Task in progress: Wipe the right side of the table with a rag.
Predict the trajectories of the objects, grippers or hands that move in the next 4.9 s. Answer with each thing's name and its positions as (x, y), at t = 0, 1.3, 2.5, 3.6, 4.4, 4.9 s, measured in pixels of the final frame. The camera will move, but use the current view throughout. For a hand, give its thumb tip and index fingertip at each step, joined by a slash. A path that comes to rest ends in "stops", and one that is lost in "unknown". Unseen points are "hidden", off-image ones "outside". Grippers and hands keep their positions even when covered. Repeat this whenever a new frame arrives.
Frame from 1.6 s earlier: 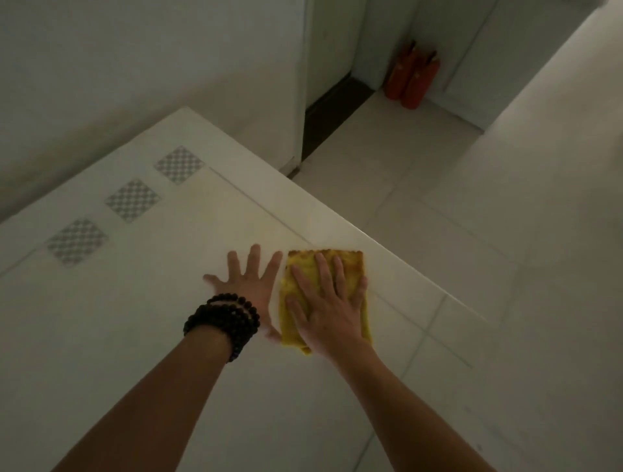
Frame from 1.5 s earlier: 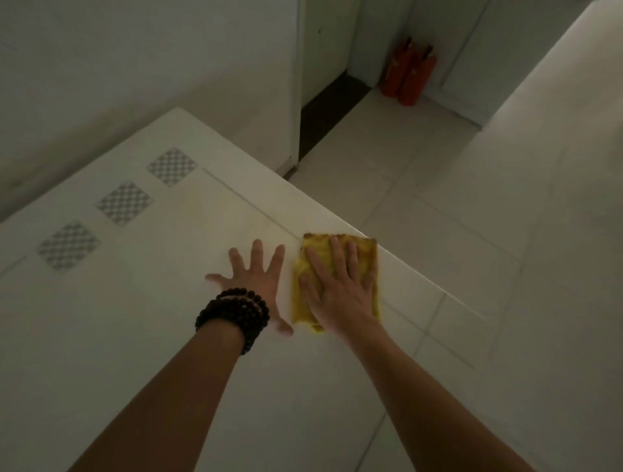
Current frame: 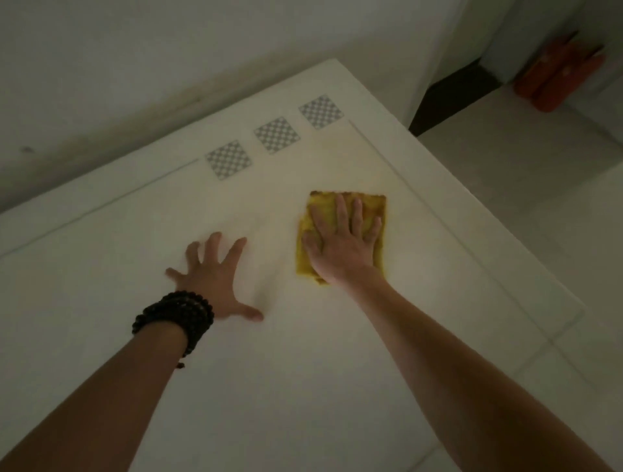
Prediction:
yellow rag: (342, 236) (324, 219) (327, 234) (143, 378) outside outside
left hand: (264, 321)/(243, 239) (275, 262)/(274, 184) (256, 240)/(249, 188) outside/(65, 383) outside outside
right hand: (307, 235)/(315, 206) (291, 216)/(298, 189) (291, 237)/(297, 207) (98, 396)/(102, 350) outside outside

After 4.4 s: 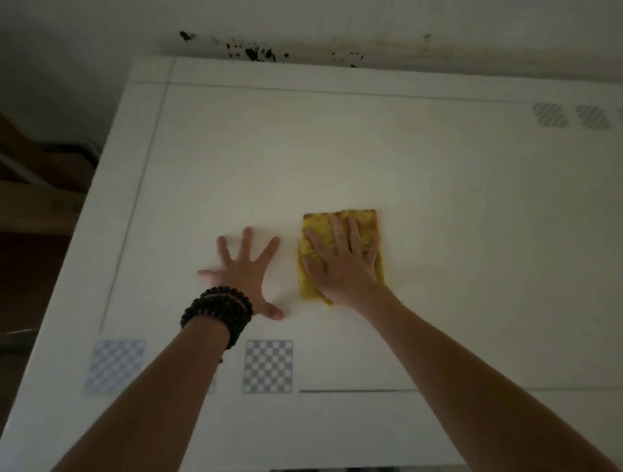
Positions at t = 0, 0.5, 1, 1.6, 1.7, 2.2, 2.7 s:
yellow rag: (341, 255) (307, 283) (271, 306) (189, 282) (187, 268) (159, 344) (153, 379)
left hand: (282, 317)/(275, 237) (224, 356)/(218, 265) (178, 334)/(170, 246) (136, 332)/(125, 241) (136, 332)/(126, 241) (97, 407)/(94, 308) (86, 454)/(95, 338)
right hand: (307, 255)/(310, 225) (268, 286)/(273, 252) (230, 309)/(239, 273) (150, 288)/(159, 254) (147, 272)/(156, 239) (114, 350)/(129, 308) (105, 383)/(122, 337)

